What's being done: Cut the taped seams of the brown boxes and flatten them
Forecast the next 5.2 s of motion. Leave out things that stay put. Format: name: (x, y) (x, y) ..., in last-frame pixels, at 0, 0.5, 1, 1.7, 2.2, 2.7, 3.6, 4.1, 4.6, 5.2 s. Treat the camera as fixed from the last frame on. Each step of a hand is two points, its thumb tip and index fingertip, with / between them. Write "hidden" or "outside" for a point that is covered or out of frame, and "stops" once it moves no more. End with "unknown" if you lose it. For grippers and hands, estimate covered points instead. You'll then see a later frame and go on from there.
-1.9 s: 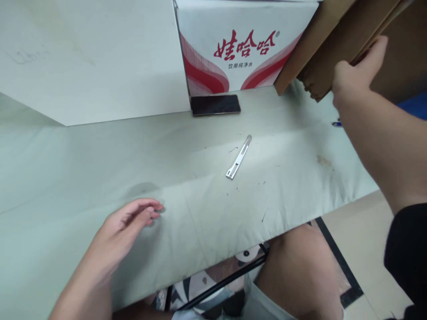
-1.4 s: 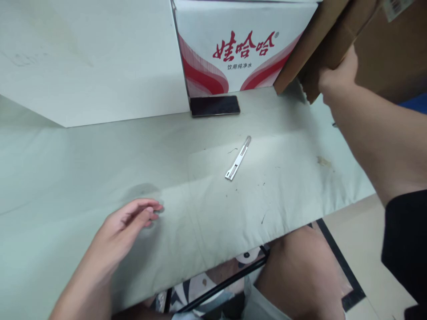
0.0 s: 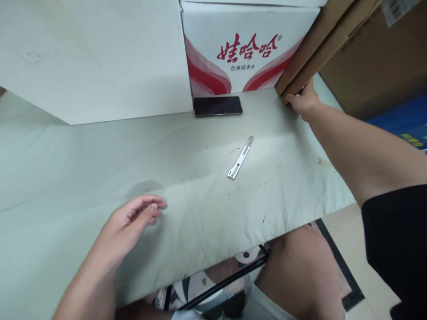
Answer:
flattened brown cardboard box: (327, 46) (330, 49) (332, 50) (324, 94) stops
white utility knife: (240, 158) (240, 158) (240, 158) (240, 158) (217, 159) (206, 171) (189, 208) (187, 211) stops
left hand: (164, 203)/(161, 202) (161, 203)/(160, 203) (163, 203)/(160, 204) (151, 214)/(155, 208) (138, 218)/(147, 210) (159, 209)/(160, 204) (160, 209)/(161, 204) (160, 208)/(159, 205) (161, 210)/(161, 205) (162, 207)/(163, 202)
right hand: (285, 99)/(299, 76) (294, 98)/(310, 78) (292, 98)/(307, 82) (255, 195)/(252, 175) (216, 180)/(215, 170) (215, 179)/(207, 173) (206, 205)/(200, 197) (194, 217)/(196, 214) (193, 220)/(195, 222) (193, 219)/(194, 222)

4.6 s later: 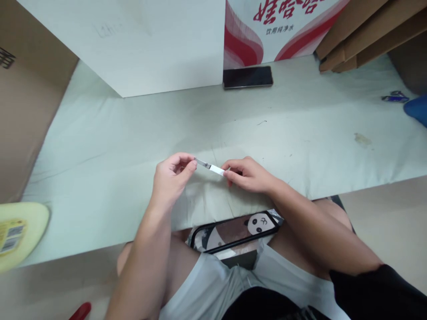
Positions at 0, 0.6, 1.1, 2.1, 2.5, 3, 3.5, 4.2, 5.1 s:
white utility knife: (217, 170) (217, 169) (216, 170) (220, 166) (222, 170) (222, 171) (222, 171) (233, 152) (239, 140)
left hand: (197, 163)/(195, 161) (197, 160)/(196, 159) (194, 161)/(193, 160) (221, 167)/(220, 169) (225, 170)/(220, 171) (223, 171)/(221, 172) (222, 170)/(220, 171) (190, 156)/(188, 158) (172, 145)/(168, 165)
right hand: (221, 175)/(221, 179) (221, 174)/(220, 180) (226, 174)/(220, 175) (218, 182)/(222, 172) (217, 175)/(222, 176) (220, 177)/(222, 176) (220, 177)/(222, 176) (228, 152)/(227, 155) (236, 140)/(234, 148)

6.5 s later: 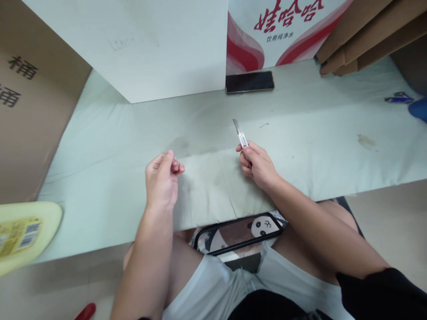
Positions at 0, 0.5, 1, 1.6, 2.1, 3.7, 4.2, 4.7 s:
white utility knife: (244, 142) (240, 146) (243, 140) (230, 142) (228, 144) (234, 149) (240, 141) (258, 122)
small brown taped box: hidden hidden hidden (52, 48) (52, 48) (66, 63) (113, 117) (165, 139)
left hand: (178, 149)/(172, 167) (177, 149)/(172, 168) (177, 150)/(172, 167) (174, 150)/(170, 168) (155, 161)/(151, 179) (78, 82)/(56, 71) (102, 135)/(116, 123) unknown
right hand: (240, 145)/(238, 151) (237, 153)/(235, 137) (239, 144)/(236, 143) (235, 153)/(235, 141) (234, 147)/(229, 143) (229, 152)/(224, 154) (236, 143)/(233, 147) (238, 135)/(246, 138)

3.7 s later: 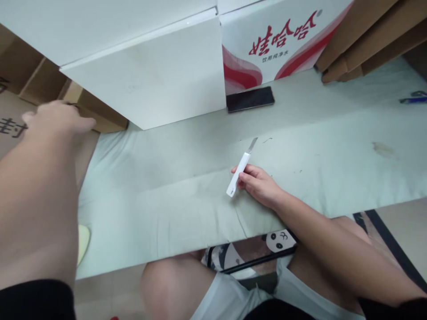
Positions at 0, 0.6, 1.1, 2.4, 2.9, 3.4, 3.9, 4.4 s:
white utility knife: (241, 169) (245, 163) (261, 146) (253, 188) (318, 201) (319, 194) (344, 167) (336, 206)
small brown taped box: (93, 108) (132, 157) (175, 172) (187, 195) (194, 203) (204, 208) (213, 214) (216, 205)
left hand: (102, 121)/(86, 115) (123, 172)/(134, 160) unknown
right hand: (235, 174)/(232, 173) (241, 166)/(239, 168) (243, 161)/(251, 160) (223, 224)/(225, 190) (245, 207)/(274, 218) (249, 208)/(278, 200) (283, 175)/(292, 179) (281, 205)/(286, 193)

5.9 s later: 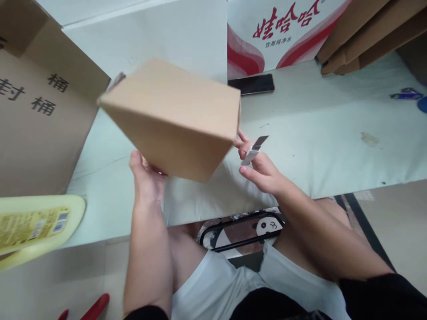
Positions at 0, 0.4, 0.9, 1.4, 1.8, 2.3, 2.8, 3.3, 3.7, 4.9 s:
white utility knife: hidden (300, 117) (269, 131) (290, 99) (298, 124) (292, 158) (275, 162) (267, 161) (264, 160) (269, 162)
small brown taped box: (175, 120) (226, 132) (219, 144) (221, 146) (230, 154) (224, 153) stops
left hand: (131, 145)/(160, 147) (206, 164)/(207, 181) (214, 185)/(221, 160) (236, 195)/(228, 165) (260, 212)/(248, 175) (231, 192)/(231, 156) stops

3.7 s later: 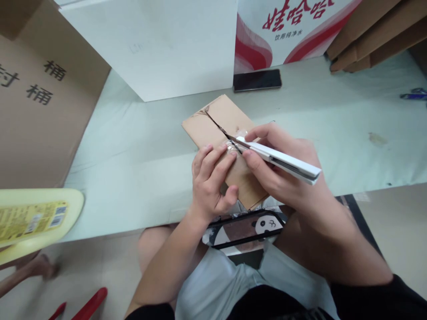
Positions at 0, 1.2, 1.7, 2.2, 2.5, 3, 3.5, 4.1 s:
white utility knife: (275, 156) (280, 158) (287, 159) (290, 159) (295, 161) (282, 160) (286, 162) (294, 167)
right hand: (244, 152)/(245, 145) (249, 151)/(250, 147) (254, 152)/(254, 150) (254, 153)/(256, 151) (257, 154)/(260, 154) (252, 155)/(251, 150) (254, 156)/(253, 152) (259, 158)/(261, 160)

